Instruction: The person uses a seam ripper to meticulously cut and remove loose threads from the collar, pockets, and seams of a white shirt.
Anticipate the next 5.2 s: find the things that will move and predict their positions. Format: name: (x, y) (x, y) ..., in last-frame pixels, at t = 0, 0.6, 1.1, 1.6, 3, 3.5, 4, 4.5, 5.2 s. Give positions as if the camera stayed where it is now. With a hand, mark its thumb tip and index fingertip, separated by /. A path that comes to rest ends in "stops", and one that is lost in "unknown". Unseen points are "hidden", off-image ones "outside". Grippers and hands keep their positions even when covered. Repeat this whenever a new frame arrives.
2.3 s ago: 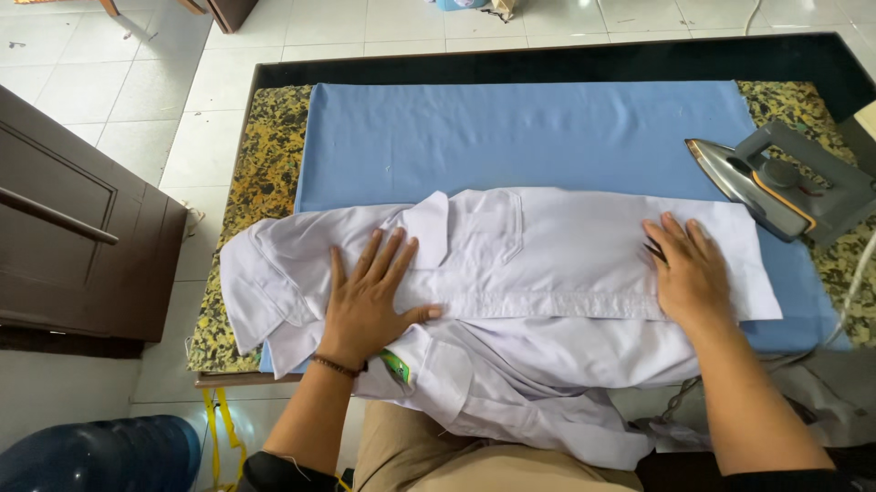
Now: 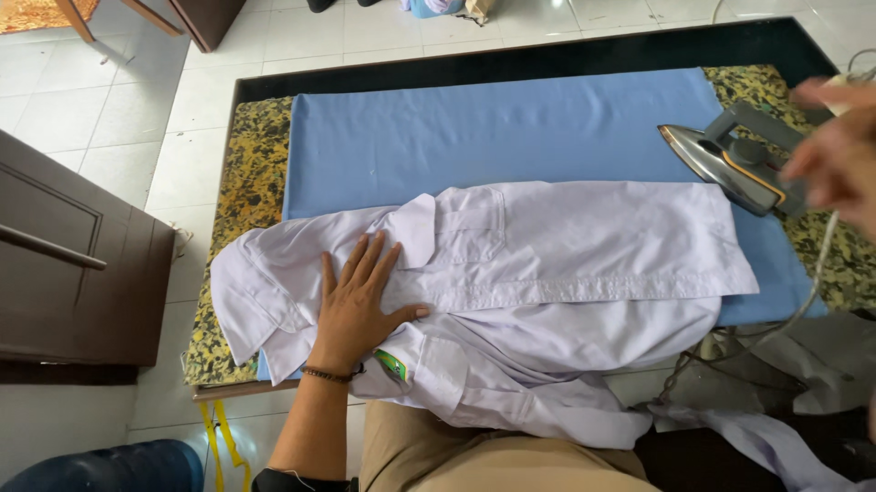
small dark thread snips: hidden (721, 233) (634, 292) (627, 295) (586, 287) (584, 291) (587, 283) (568, 288) (567, 289)
left hand: (426, 311)/(396, 244) (566, 275)/(567, 274) (591, 280)/(581, 286) (592, 278)/(585, 282) (537, 291)/(541, 285) (518, 284)/(518, 299) (531, 274)/(531, 279) stops
right hand: (807, 130)/(792, 84) (715, 206)/(716, 164) (619, 297)/(624, 279) (617, 292)/(621, 290) (577, 287)/(581, 284) (573, 292)/(577, 292) (574, 286)/(575, 286) (558, 295)/(562, 286) (560, 290)/(565, 288)

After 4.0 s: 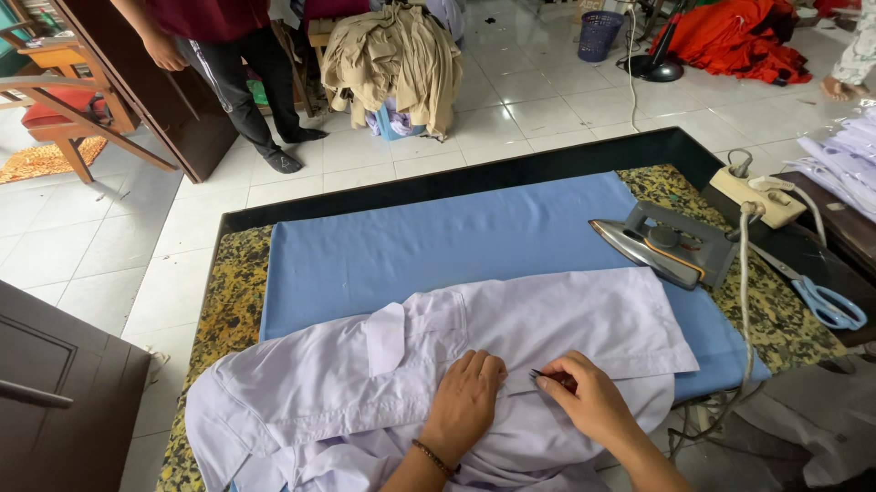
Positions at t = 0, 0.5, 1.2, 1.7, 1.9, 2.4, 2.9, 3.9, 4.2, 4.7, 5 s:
white shirt: (435, 396) (436, 401) (437, 402) (448, 404) (449, 406) (449, 411) (452, 411) (439, 414) (438, 412) stops
small dark thread snips: (553, 377) (535, 384) (535, 385) (490, 387) (480, 394) (476, 398) (478, 398) (410, 415) stops
left hand: (497, 374)/(498, 380) (501, 374)/(494, 378) (501, 372)/(496, 377) (451, 345)/(456, 349) (444, 346)/(449, 350) (448, 378)/(446, 377) (440, 399)/(435, 407) (359, 390)/(367, 394) (362, 391)/(369, 395) (360, 409)/(362, 415) (363, 415)/(360, 428)
right hand: (541, 381)/(543, 381) (526, 392)/(529, 382) (529, 387)/(533, 384) (481, 395)/(485, 386) (475, 402)/(478, 393) (469, 401)/(474, 398) (471, 406)/(474, 400) (401, 421)/(406, 413) stops

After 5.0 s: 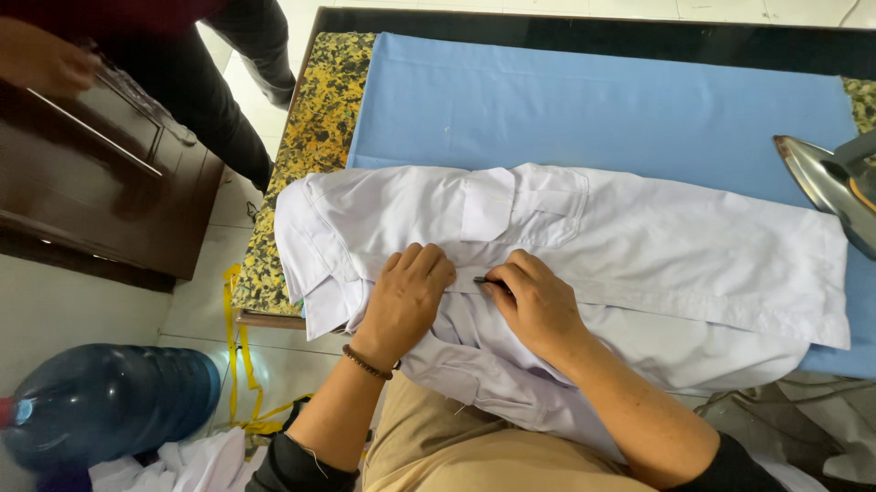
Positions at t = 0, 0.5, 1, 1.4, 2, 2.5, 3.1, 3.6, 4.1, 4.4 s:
white shirt: (545, 291) (544, 292) (529, 296) (524, 292) (526, 292) (533, 292) (532, 295) (537, 292) stops
small dark thread snips: (491, 282) (474, 278) (444, 272) (411, 268) (417, 266) (444, 252) (426, 271) (474, 256) (509, 270) (497, 258)
left hand: (450, 269)/(443, 280) (450, 270)/(444, 277) (374, 235)/(381, 239) (376, 234)/(384, 239) (374, 234)/(383, 239) (412, 272)/(405, 281) (403, 261)/(396, 266) (207, 293)/(210, 290) (384, 277)/(383, 282) (429, 272)/(423, 279)
right hand: (489, 283)/(492, 279) (472, 281)/(477, 276) (438, 274)/(443, 269) (409, 272)/(415, 269) (414, 268)/(419, 266) (434, 254)/(441, 251) (419, 276)/(424, 269) (465, 257)/(465, 252) (503, 247)/(499, 240) (497, 252)/(493, 244)

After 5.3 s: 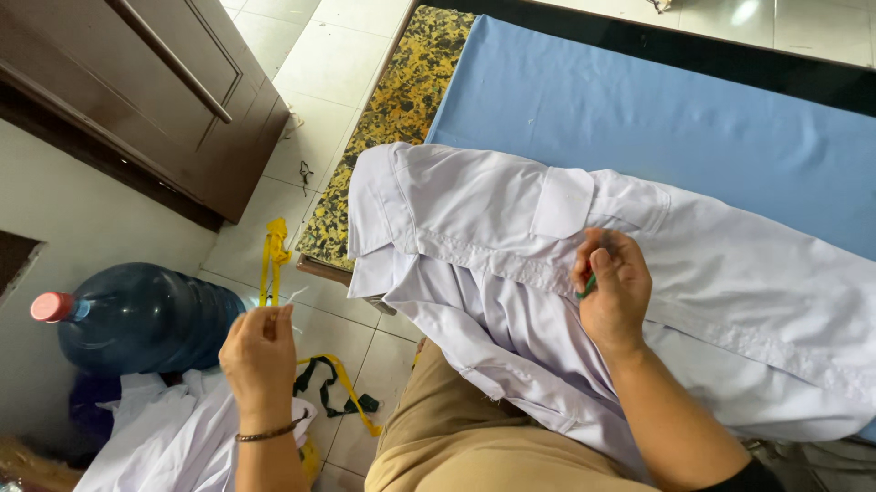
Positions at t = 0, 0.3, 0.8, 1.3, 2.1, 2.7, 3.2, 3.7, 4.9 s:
white shirt: (602, 301) (602, 301) (586, 287) (590, 286) (581, 301) (578, 292) stops
small dark thread snips: (593, 276) (655, 269) (609, 263) (587, 257) (578, 287) (571, 208) (511, 187) (551, 175) (526, 201)
left hand: (287, 308)/(280, 316) (421, 240)/(426, 234) (575, 213)/(569, 187) (517, 203)/(530, 194) (524, 203)/(526, 193) (483, 160)/(487, 167) (483, 160)/(487, 167) (514, 179)/(512, 175) (498, 180)/(492, 187)
right hand: (598, 251)/(592, 237) (629, 246)/(625, 242) (617, 264)/(604, 217) (613, 254)/(585, 210) (574, 271)/(563, 249) (557, 201)/(552, 187) (507, 193)/(517, 183) (555, 170)/(546, 178) (517, 203)/(525, 200)

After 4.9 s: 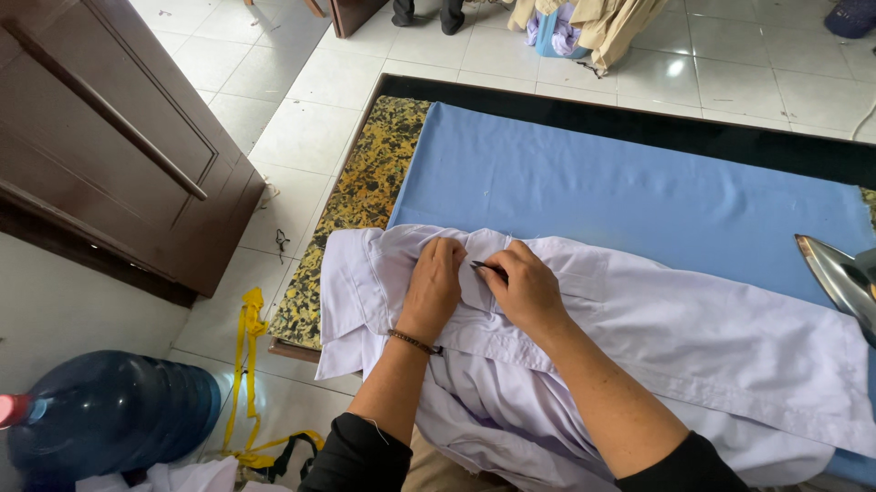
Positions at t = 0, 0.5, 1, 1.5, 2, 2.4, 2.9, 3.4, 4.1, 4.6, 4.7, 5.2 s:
white shirt: (547, 355) (548, 356) (549, 358) (559, 359) stops
small dark thread snips: (490, 268) (480, 264) (550, 253) (529, 253) (523, 246) (523, 247) (533, 257) (551, 251) (589, 240) (577, 233) (573, 243) (551, 278)
left hand: (463, 251)/(458, 257) (459, 250)/(455, 255) (406, 230)/(399, 205) (472, 282)/(459, 255) (478, 257)/(470, 260) (442, 236)/(447, 242) (479, 277)/(475, 257) (391, 230)/(399, 196) (523, 294)/(519, 279) (512, 257)/(508, 260) (498, 251)/(499, 257) (513, 255)/(510, 262)
right hand: (482, 271)/(490, 267) (476, 263)/(483, 263) (563, 234)/(555, 238) (532, 237)/(527, 237) (526, 238)/(522, 240) (526, 237)/(522, 240) (537, 235)/(530, 236) (555, 232)/(549, 233) (558, 240)/(574, 229) (563, 227)/(553, 238) (542, 243)/(554, 238) (542, 282)/(543, 266)

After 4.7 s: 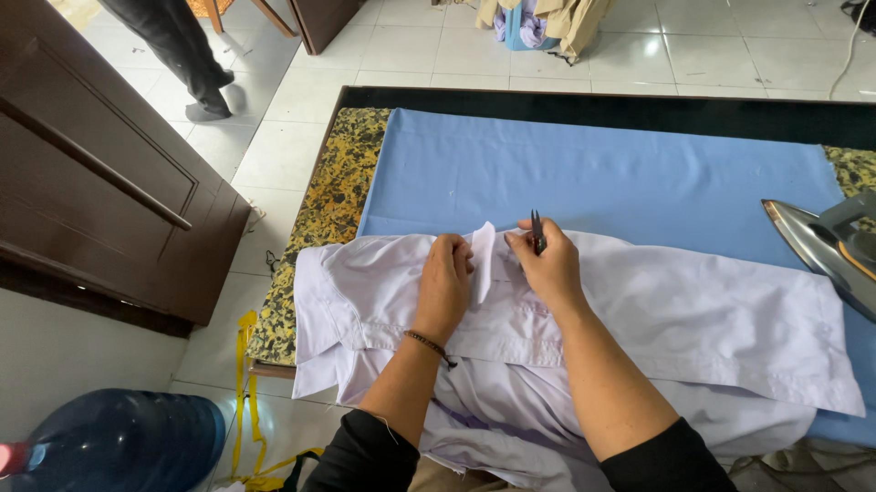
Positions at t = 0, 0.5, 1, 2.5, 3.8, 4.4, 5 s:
small dark thread snips: (537, 232) (517, 270) (517, 264) (517, 280) (550, 262) (516, 276) (533, 272)
left hand: (464, 248)/(465, 254) (477, 251)/(475, 258) (460, 244)/(459, 245) (489, 277)/(472, 255) (459, 269)/(474, 258) (467, 280)/(477, 276) (469, 285)/(477, 280)
right hand: (506, 235)/(518, 230) (509, 274)/(509, 258) (492, 270)/(516, 244) (505, 278)/(512, 274) (516, 253)/(509, 271) (487, 272)/(489, 277) (516, 265)/(505, 284)

